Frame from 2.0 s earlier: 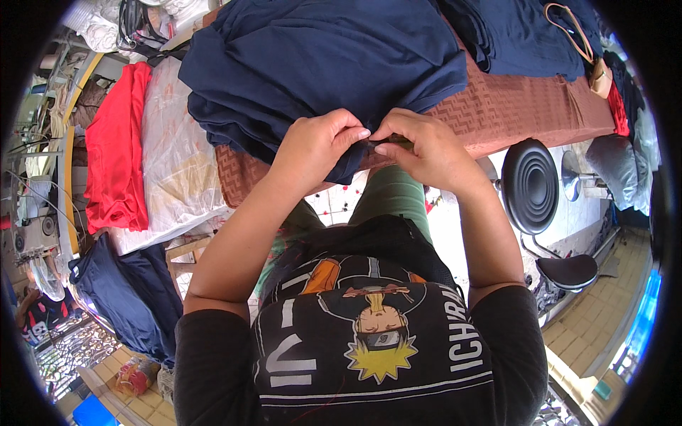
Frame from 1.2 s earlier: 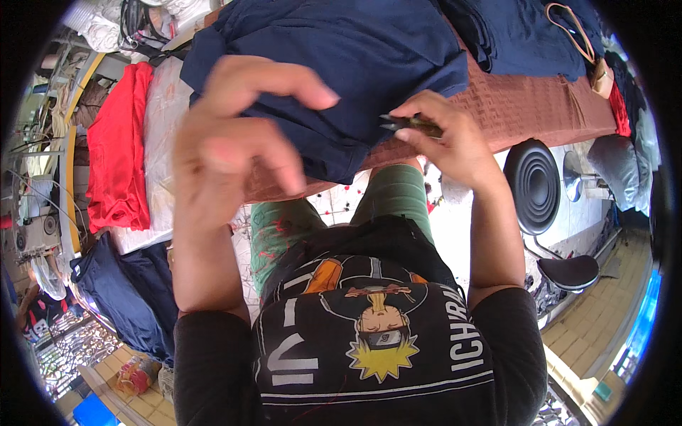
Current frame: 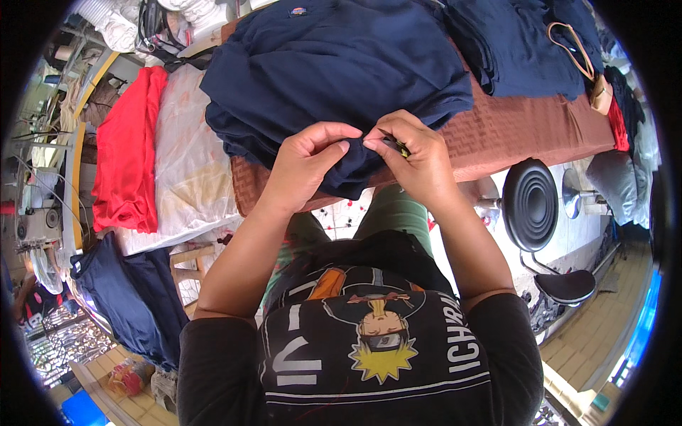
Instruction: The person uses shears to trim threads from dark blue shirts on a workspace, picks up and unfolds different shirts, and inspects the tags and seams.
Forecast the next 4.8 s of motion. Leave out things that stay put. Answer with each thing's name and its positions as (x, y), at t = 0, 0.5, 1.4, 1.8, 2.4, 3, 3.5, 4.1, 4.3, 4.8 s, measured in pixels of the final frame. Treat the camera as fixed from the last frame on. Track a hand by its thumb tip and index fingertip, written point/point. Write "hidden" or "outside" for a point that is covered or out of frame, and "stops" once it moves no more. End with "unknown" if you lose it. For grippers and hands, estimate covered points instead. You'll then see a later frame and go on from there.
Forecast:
small black and yellow thread snips: (396, 145) (387, 155) (426, 130) (426, 158) (433, 147) (392, 154) (378, 148) (399, 164) (432, 138) (506, 113)
dark blue T-shirt: (336, 91) (337, 89) (340, 96) (340, 96) (335, 95) (322, 70) (299, 61) (302, 85) (301, 83) outside
left hand: (347, 144)/(355, 134) (350, 150)/(350, 139) (334, 180)/(329, 169) (321, 116)/(321, 95) (358, 152)/(359, 159) (332, 158)/(333, 137) (329, 140)/(328, 134) (363, 180)/(360, 141) (346, 184)/(343, 165) unknown
right hand: (369, 148)/(372, 132) (377, 159)/(376, 137) (407, 137)/(416, 121) (408, 158)/(410, 146) (416, 146)/(415, 134) (371, 152)/(379, 150) (347, 149)/(358, 137) (366, 166)/(366, 151) (394, 140)/(405, 108) unknown

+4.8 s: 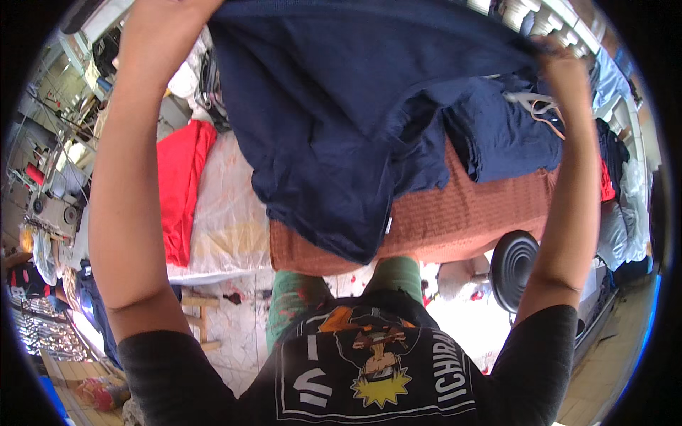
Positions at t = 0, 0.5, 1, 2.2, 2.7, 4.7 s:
small black and yellow thread snips: (474, 198) (574, 141) (495, 160) (478, 175) (490, 196) hidden
dark blue T-shirt: (341, 101) (355, 128) (358, 176) (358, 176) (352, 181) (312, 115)
left hand: (219, 5)/outside (250, 58)/(244, 46) (305, 196)/(298, 189) (271, 176)/(253, 159) (240, 221)/(239, 207) (115, 76)/(138, 69)
right hand: (545, 57)/(538, 47) (537, 172)/(505, 84) (478, 165)/(478, 157) (454, 166)/(458, 163) (468, 202)/(477, 202) unknown

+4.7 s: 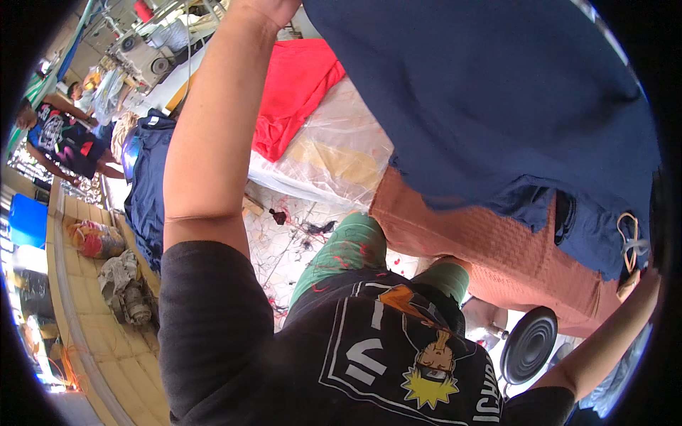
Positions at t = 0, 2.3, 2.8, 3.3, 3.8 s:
small black and yellow thread snips: hidden hidden (327, 47) (599, 131) (546, 230)
dark blue T-shirt: (496, 101) (256, 137) (172, 185) (181, 177) (181, 177)
dark blue T-shirt: (530, 125) (530, 125) (530, 125) (530, 125) (499, 155)
left hand: outside (97, 149)/(106, 138) (148, 270)/(152, 271) (232, 122)/(224, 111) (429, 122)/(410, 104)

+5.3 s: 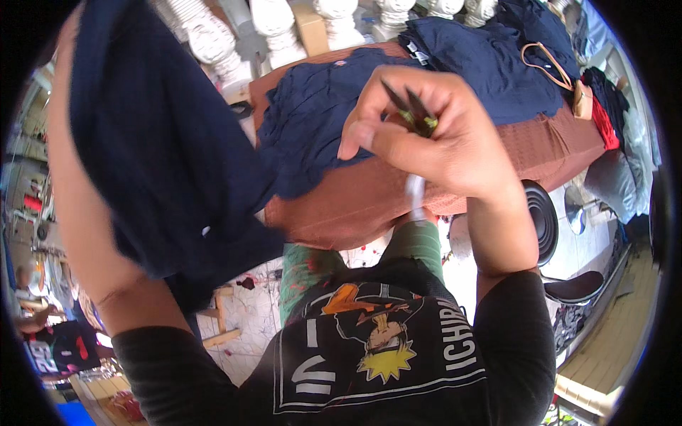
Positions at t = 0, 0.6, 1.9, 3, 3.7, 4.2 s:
small black and yellow thread snips: (413, 112) (408, 117) hidden (475, 130) (475, 96) hidden
dark blue T-shirt: (165, 160) (320, 115) (323, 129) (339, 147) (314, 131) (338, 132)
right hand: (361, 132)/(368, 142) (384, 122)/(386, 116) outside (448, 129)/(452, 131) (470, 106)/(471, 94) (411, 157)/(416, 138)

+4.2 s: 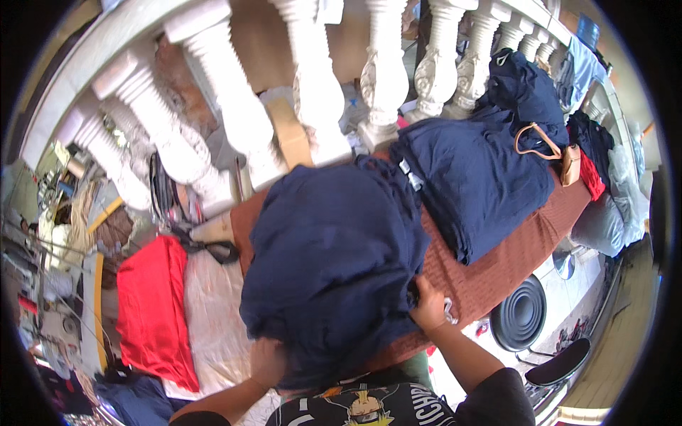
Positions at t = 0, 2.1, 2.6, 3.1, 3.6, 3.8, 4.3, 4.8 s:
small black and yellow thread snips: hidden hidden (465, 422) (474, 394) (486, 341) (470, 317) (495, 307) (474, 308)
dark blue T-shirt: (332, 266) (186, 225) (349, 300) (333, 300) (333, 300) (333, 300) (357, 319) (352, 322)
right hand: (407, 298)/(412, 280) (603, 288)/(591, 285) (453, 425)/outside unknown

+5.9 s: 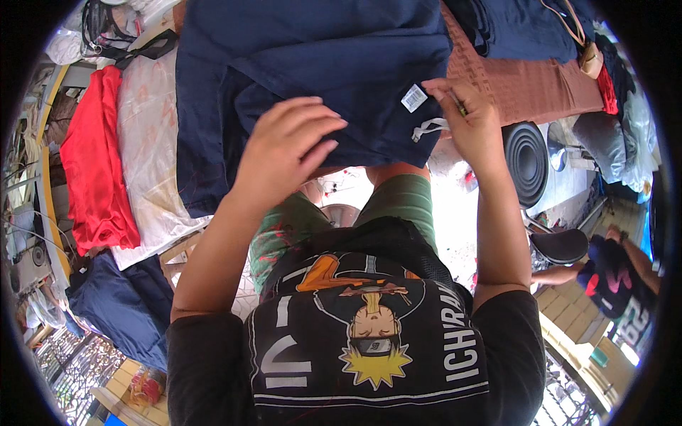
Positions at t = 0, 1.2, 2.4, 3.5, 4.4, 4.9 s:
small black and yellow thread snips: (459, 104) (420, 136) (385, 127) (380, 127) (406, 157) (412, 162)
left hand: (325, 139)/(335, 120) (340, 152)/(335, 126) (351, 114)/(351, 102) (354, 110)/(353, 107) (323, 129)/(331, 115) (352, 121)/(351, 111)
right hand: (437, 95)/(431, 86) (399, 137)/(403, 116) (381, 135)/(380, 114) (379, 134)/(377, 119) (405, 159)/(402, 136) (409, 167)/(408, 148)

